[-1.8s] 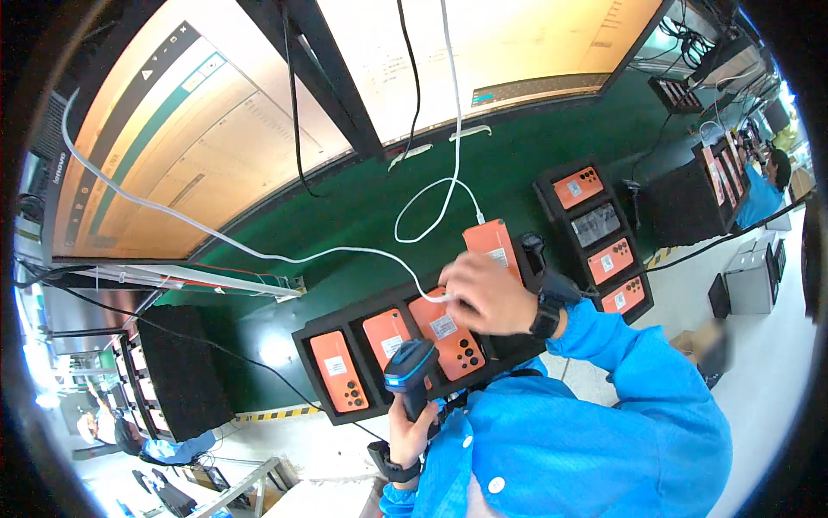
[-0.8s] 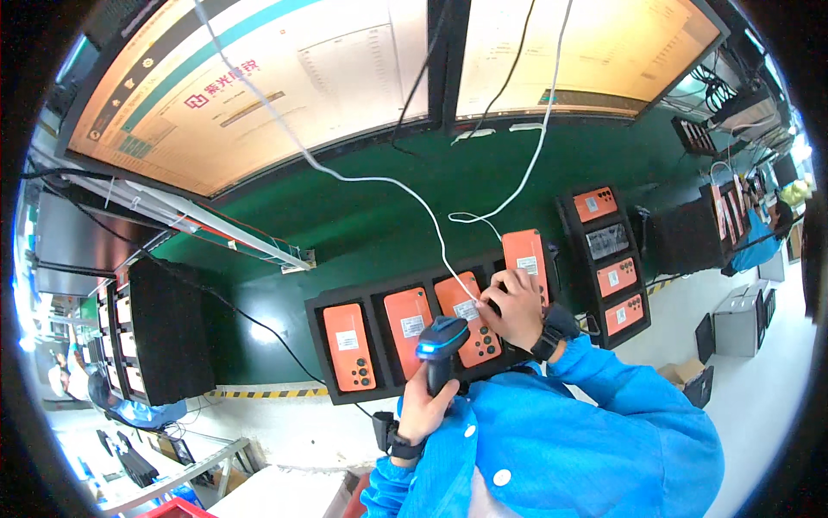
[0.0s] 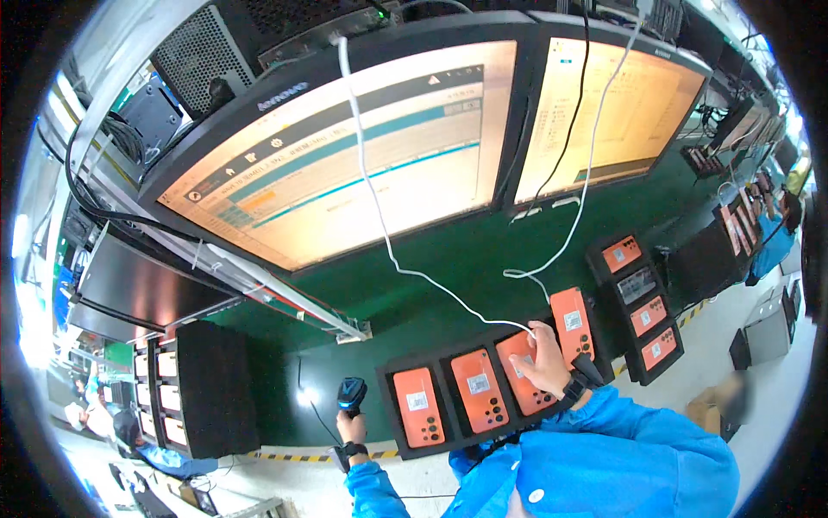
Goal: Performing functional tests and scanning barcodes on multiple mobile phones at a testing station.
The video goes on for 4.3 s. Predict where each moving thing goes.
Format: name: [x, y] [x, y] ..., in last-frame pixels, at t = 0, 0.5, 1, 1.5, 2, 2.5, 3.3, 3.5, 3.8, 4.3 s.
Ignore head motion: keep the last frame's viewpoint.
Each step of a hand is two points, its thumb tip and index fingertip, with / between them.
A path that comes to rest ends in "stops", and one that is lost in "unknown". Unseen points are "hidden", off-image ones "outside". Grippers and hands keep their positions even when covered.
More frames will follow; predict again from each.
blue and black barcode scanner: [351, 398] [363, 365] stops
orange phone: [527, 373] [530, 380] [544, 381] [522, 359] [518, 348] stops
white USB cable: [386, 240] [406, 240] [442, 219] [393, 228] stops
black computer mouse: hidden hidden hidden hidden hidden [707, 63] [684, 55] stops
left hand: [359, 416]/[353, 410] [468, 393]/[461, 368] [534, 385]/[530, 371] [505, 349]/[500, 326] [493, 335]/[480, 314] [483, 333]/[469, 319] [476, 336]/[465, 332] [475, 336]/[464, 331] [480, 334]/[468, 330] [480, 332]/[470, 329]
right hand: [515, 356]/[531, 324] [554, 337]/[548, 346] [547, 367]/[543, 362] [561, 291]/[563, 285] [611, 322]/[617, 307] [751, 128]/[754, 123] [680, 59]/[676, 47] stops

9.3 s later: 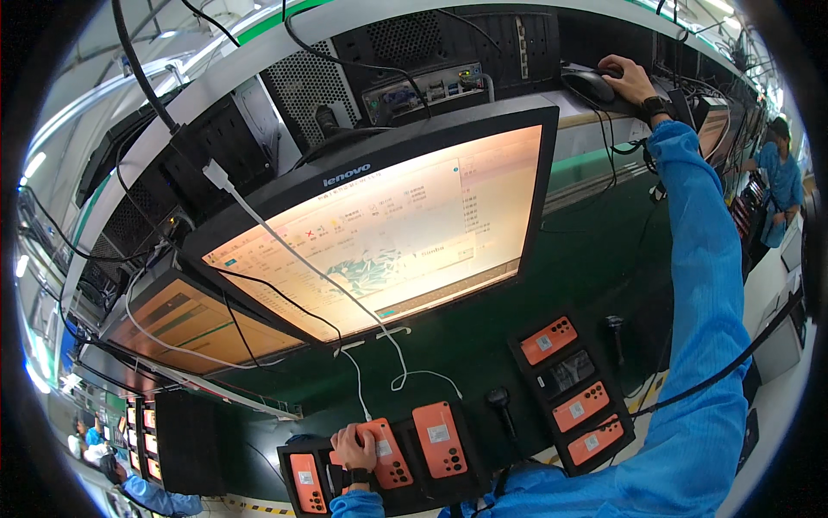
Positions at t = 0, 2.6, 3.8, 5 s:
black barcode scanner: [501, 407] [501, 407] [639, 415] [494, 432]
right hand: [602, 75]/[599, 63] [606, 333]/[606, 327] [628, 413]/[626, 411] [492, 459]/[482, 438]

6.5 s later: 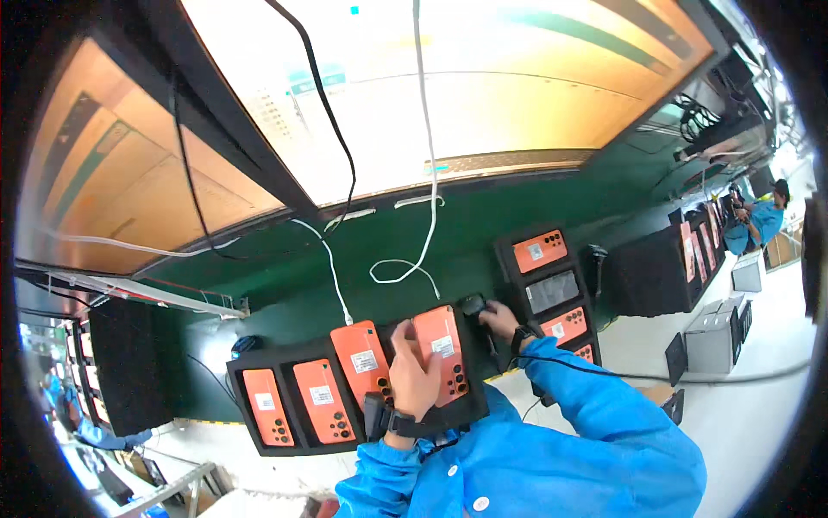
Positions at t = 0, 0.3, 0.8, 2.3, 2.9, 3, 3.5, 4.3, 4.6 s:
orange phone: [441, 354] [446, 376] [449, 367] [436, 352] stops
white USB cable: [432, 162] [445, 182] [348, 239] [372, 241] hidden hidden hidden hidden hidden
orange phone: [687, 253] [687, 253] [687, 253] [687, 253] [687, 253] [687, 253] [687, 253] [668, 268] [674, 272]
white USB cable: [691, 194] [691, 194] [691, 194] [691, 194] [691, 194] [691, 194] [691, 194] [680, 151] [682, 151]
left hand: [436, 356]/[411, 329] [444, 382]/[432, 362] [449, 369]/[435, 350] [544, 431]/[547, 424] [649, 420]/[648, 414] [653, 402]/[652, 398] [693, 278]/[691, 271] [657, 223]/[648, 233] [662, 232]/[654, 242]
right hand: [479, 315]/[481, 306] [433, 295]/[440, 288] [449, 330]/[451, 323] [548, 457]/[544, 454] [608, 441]/[604, 440] [625, 420]/[621, 418] [716, 294]/[715, 288] [697, 200]/[694, 206] [701, 210]/[697, 214]

